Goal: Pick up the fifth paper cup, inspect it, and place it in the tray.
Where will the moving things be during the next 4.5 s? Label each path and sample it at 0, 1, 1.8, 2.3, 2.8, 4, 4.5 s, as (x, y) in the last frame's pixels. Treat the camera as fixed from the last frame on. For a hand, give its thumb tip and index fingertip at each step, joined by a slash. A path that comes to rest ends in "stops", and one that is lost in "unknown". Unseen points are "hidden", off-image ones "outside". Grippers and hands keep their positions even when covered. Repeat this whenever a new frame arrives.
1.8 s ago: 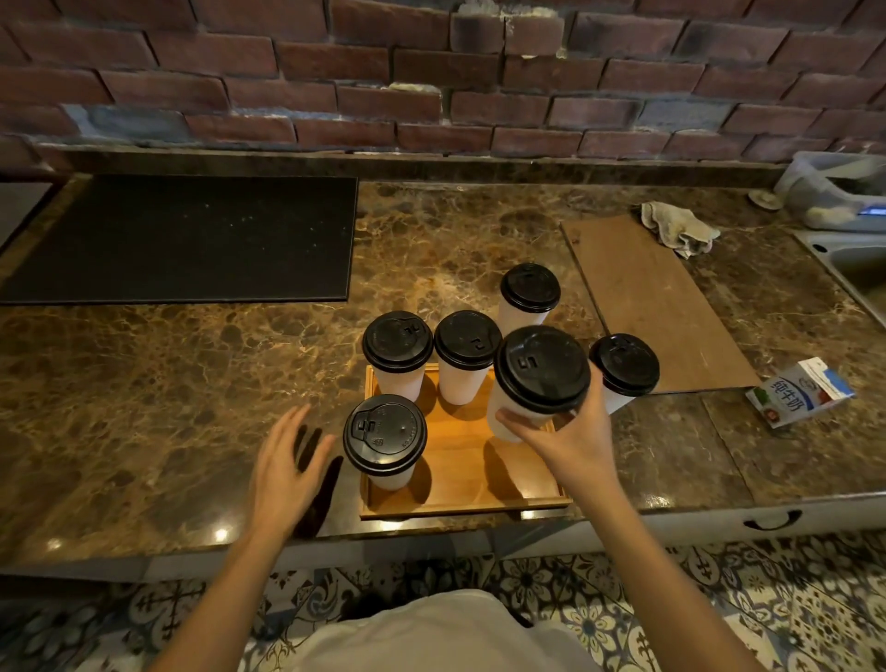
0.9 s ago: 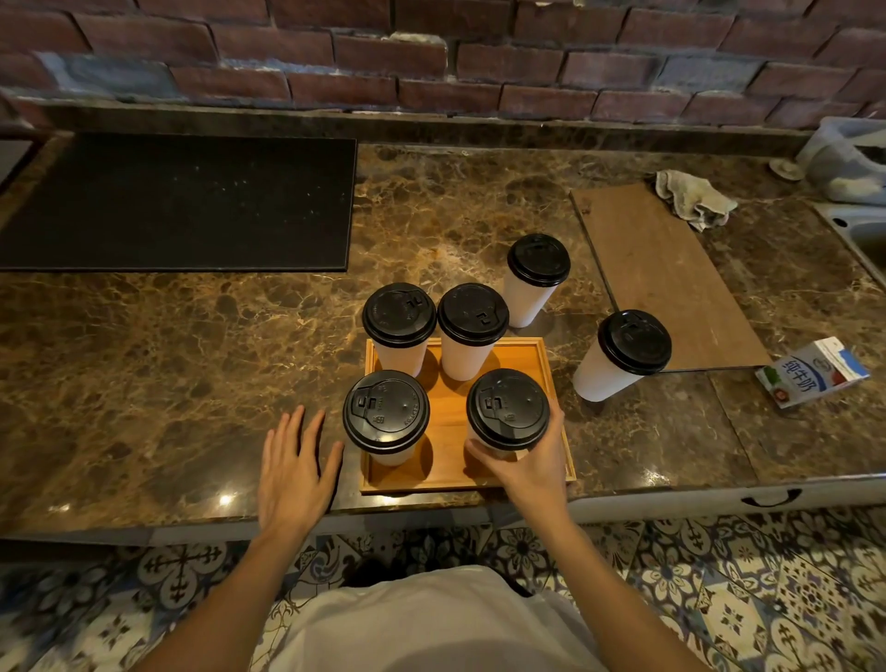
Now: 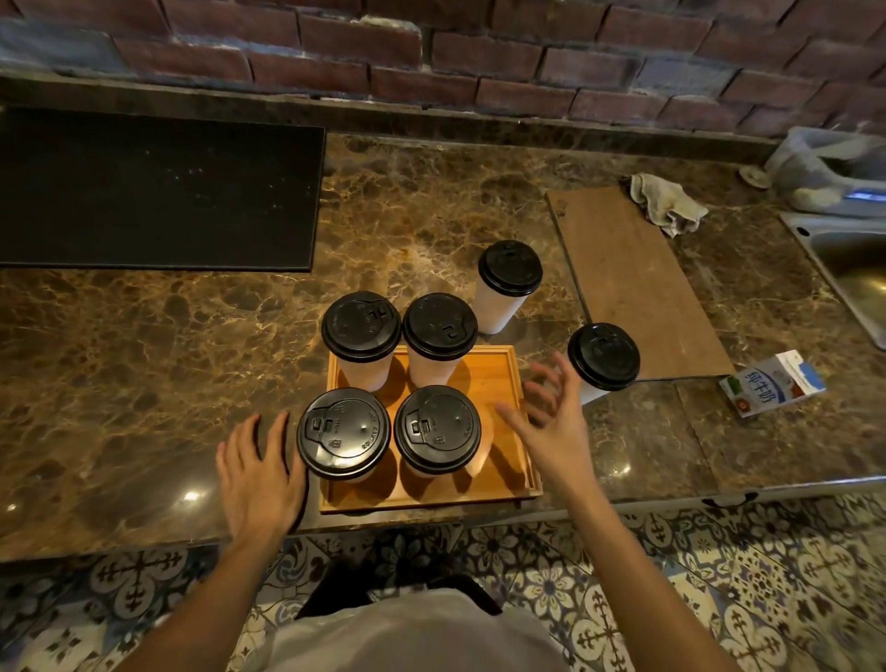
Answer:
white paper cup with black lid: (504, 285) (504, 273) (544, 227) (352, 397) (326, 422) (393, 344) (395, 320)
left hand: (297, 452)/(274, 417) (312, 457)/(277, 409) (262, 407)/(258, 386) (411, 521)/(377, 314) (413, 512)/(347, 318) (490, 446)/(407, 236) (496, 434)/(430, 224)
right hand: (493, 397)/(549, 342) (474, 291)/(524, 267) (482, 310)/(541, 167) (298, 498)/(389, 287) unknown

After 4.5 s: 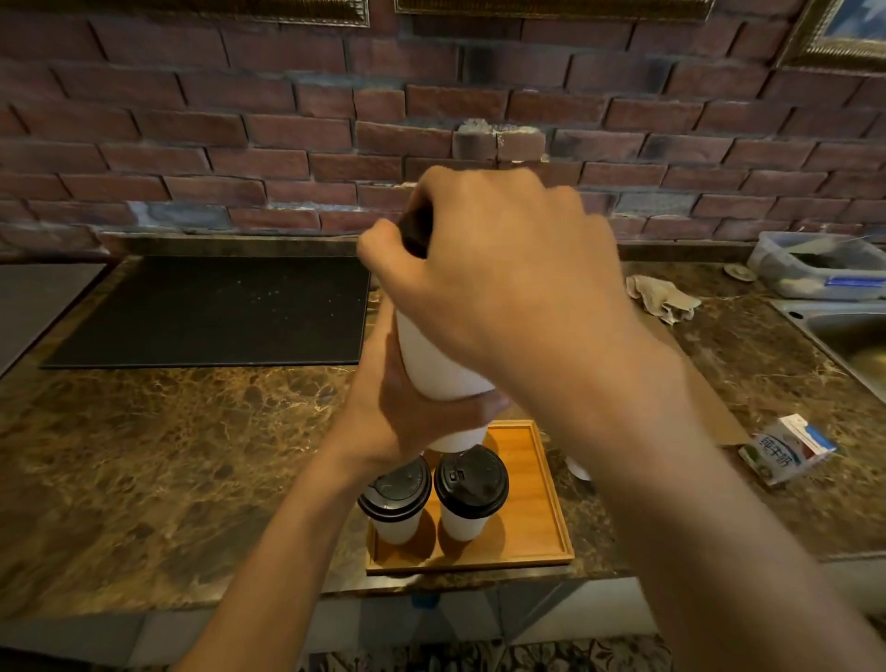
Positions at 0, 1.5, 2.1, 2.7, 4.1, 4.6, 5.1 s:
white paper cup with black lid: (447, 333) (437, 332) (455, 329) (449, 329) (479, 328) (489, 317) (490, 328)
left hand: (502, 401)/(460, 299) (484, 403)/(440, 303) (502, 409)/(446, 288) (495, 400)/(441, 300) (495, 389)/(474, 303) (498, 391)/(482, 296) (508, 394)/(491, 299)
right hand: (367, 219)/(417, 237) (359, 247)/(342, 239) (403, 234)/(373, 225) (473, 228)/(495, 143) (440, 343)/(492, 256) (467, 342)/(486, 254) (484, 355)/(477, 276)

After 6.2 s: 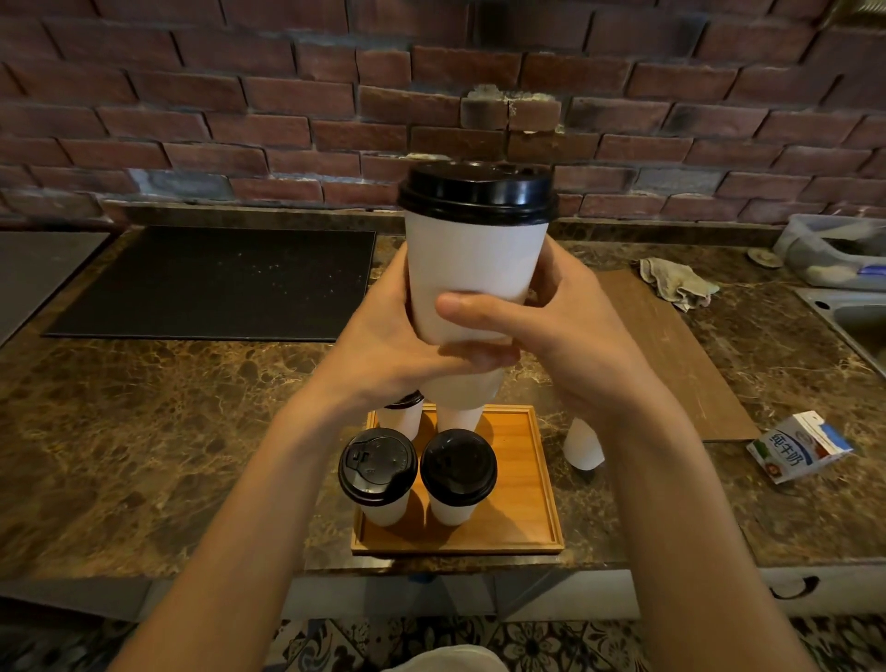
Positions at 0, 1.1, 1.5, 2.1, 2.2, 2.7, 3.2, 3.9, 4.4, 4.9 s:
white paper cup with black lid: (472, 284) (463, 287) (475, 280) (475, 304) (477, 301) (475, 291) (471, 293) (461, 301) (461, 295) (466, 302)
left hand: (506, 368)/(470, 247) (509, 347)/(455, 234) (508, 362)/(471, 242) (493, 373)/(482, 270) (497, 371)/(481, 266) (507, 365)/(470, 245) (497, 373)/(474, 256) (487, 375)/(466, 260) (504, 358)/(461, 241) (486, 376)/(473, 261)
right hand: (448, 310)/(468, 227) (421, 301)/(473, 227) (443, 295)/(484, 218) (459, 326)/(466, 247) (453, 321)/(470, 243) (431, 302)/(487, 229) (444, 311)/(479, 229) (437, 326)/(459, 244) (416, 309)/(475, 233) (445, 317)/(464, 237)

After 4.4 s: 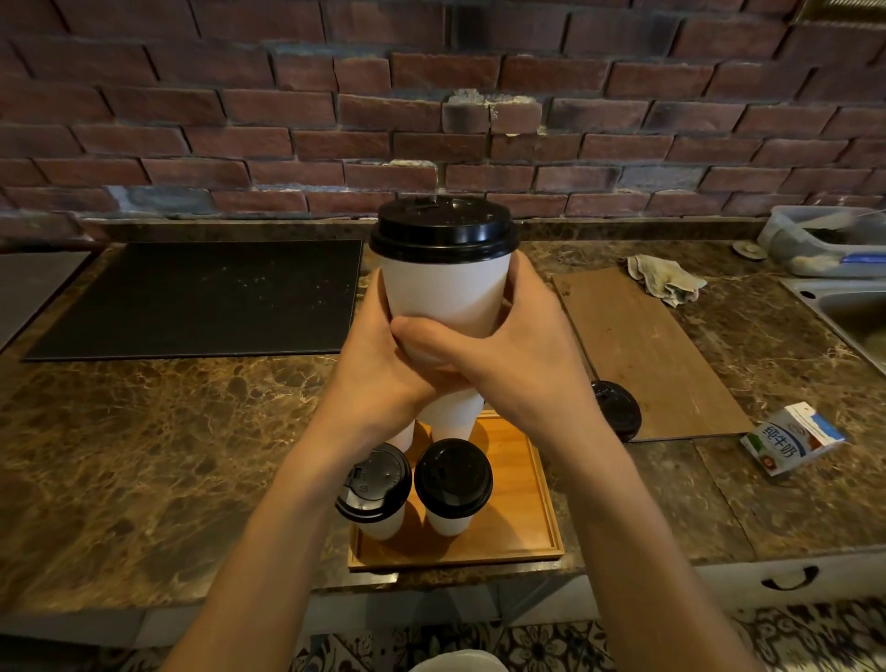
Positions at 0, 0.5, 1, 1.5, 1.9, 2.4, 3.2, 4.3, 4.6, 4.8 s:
white paper cup with black lid: (444, 308) (450, 315) (450, 319) (445, 306) (453, 297) (450, 301) (440, 313) (445, 289) (448, 296) (452, 310)
left hand: (491, 371)/(443, 253) (473, 391)/(456, 273) (478, 389)/(454, 270) (489, 377)/(441, 243) (487, 381)/(451, 260) (479, 377)/(453, 264) (469, 392)/(454, 284) (465, 383)/(441, 255) (467, 391)/(450, 268) (468, 404)/(456, 276)
right hand: (398, 326)/(457, 243) (428, 333)/(445, 249) (424, 335)/(446, 251) (408, 313)/(454, 240) (422, 308)/(457, 237) (437, 327)/(453, 245) (429, 346)/(431, 261) (428, 306)/(447, 233) (447, 315)/(444, 251) (463, 323)/(446, 262)

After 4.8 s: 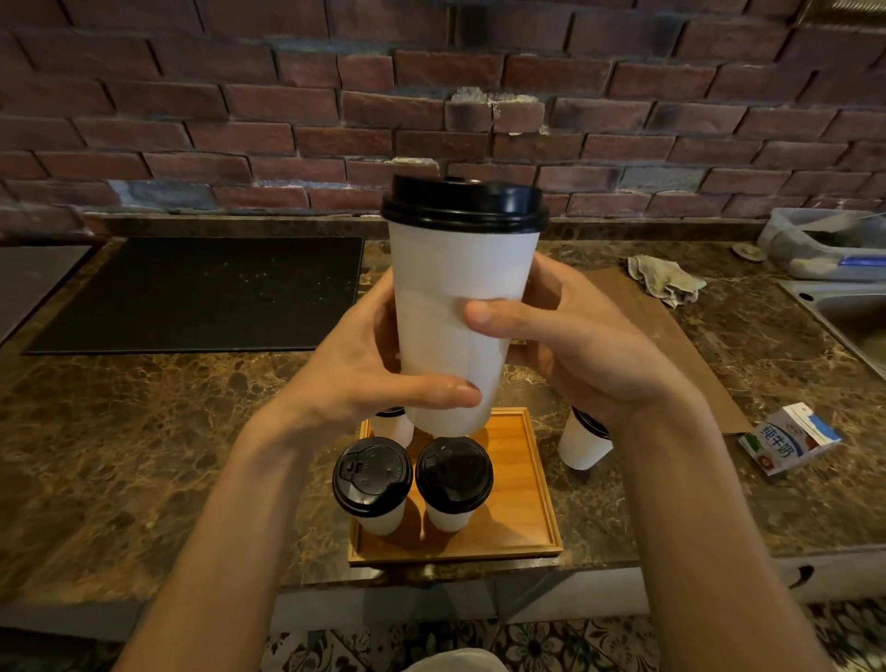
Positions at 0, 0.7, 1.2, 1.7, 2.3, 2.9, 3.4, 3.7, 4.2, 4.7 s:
white paper cup with black lid: (458, 305) (452, 280) (453, 278) (449, 285) (446, 302) (448, 288) (451, 279) (459, 294) (452, 275) (442, 257)
left hand: (474, 397)/(462, 272) (480, 362)/(439, 234) (486, 367)/(442, 233) (469, 372)/(453, 259) (468, 384)/(466, 279) (478, 367)/(452, 258) (476, 361)/(456, 247) (463, 386)/(462, 263) (469, 365)/(447, 243) (461, 342)/(422, 219)
right hand: (469, 317)/(452, 258) (429, 305)/(453, 222) (421, 294)/(465, 218) (445, 323)/(445, 236) (447, 342)/(439, 260) (415, 320)/(451, 237) (442, 313)/(451, 235) (463, 320)/(453, 262) (442, 311)/(449, 229) (399, 291)/(463, 209)

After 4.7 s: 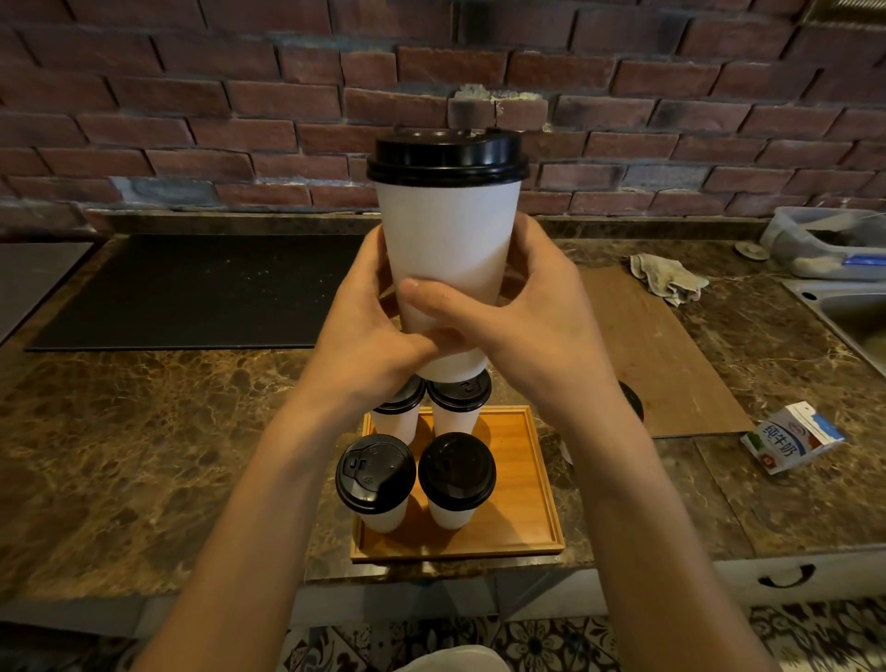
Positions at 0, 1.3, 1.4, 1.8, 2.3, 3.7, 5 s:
white paper cup with black lid: (448, 254) (444, 287) (444, 286) (441, 267) (435, 264) (442, 268) (463, 292)
left hand: (467, 339)/(428, 216) (470, 375)/(467, 265) (471, 372)/(457, 258) (477, 348)/(433, 229) (476, 351)/(423, 219) (494, 370)/(437, 232) (490, 385)/(470, 256)
right hand: (406, 288)/(469, 205) (443, 328)/(441, 236) (433, 328)/(443, 235) (410, 307)/(477, 200) (398, 305)/(469, 203) (417, 299)/(465, 204) (452, 340)/(461, 241)

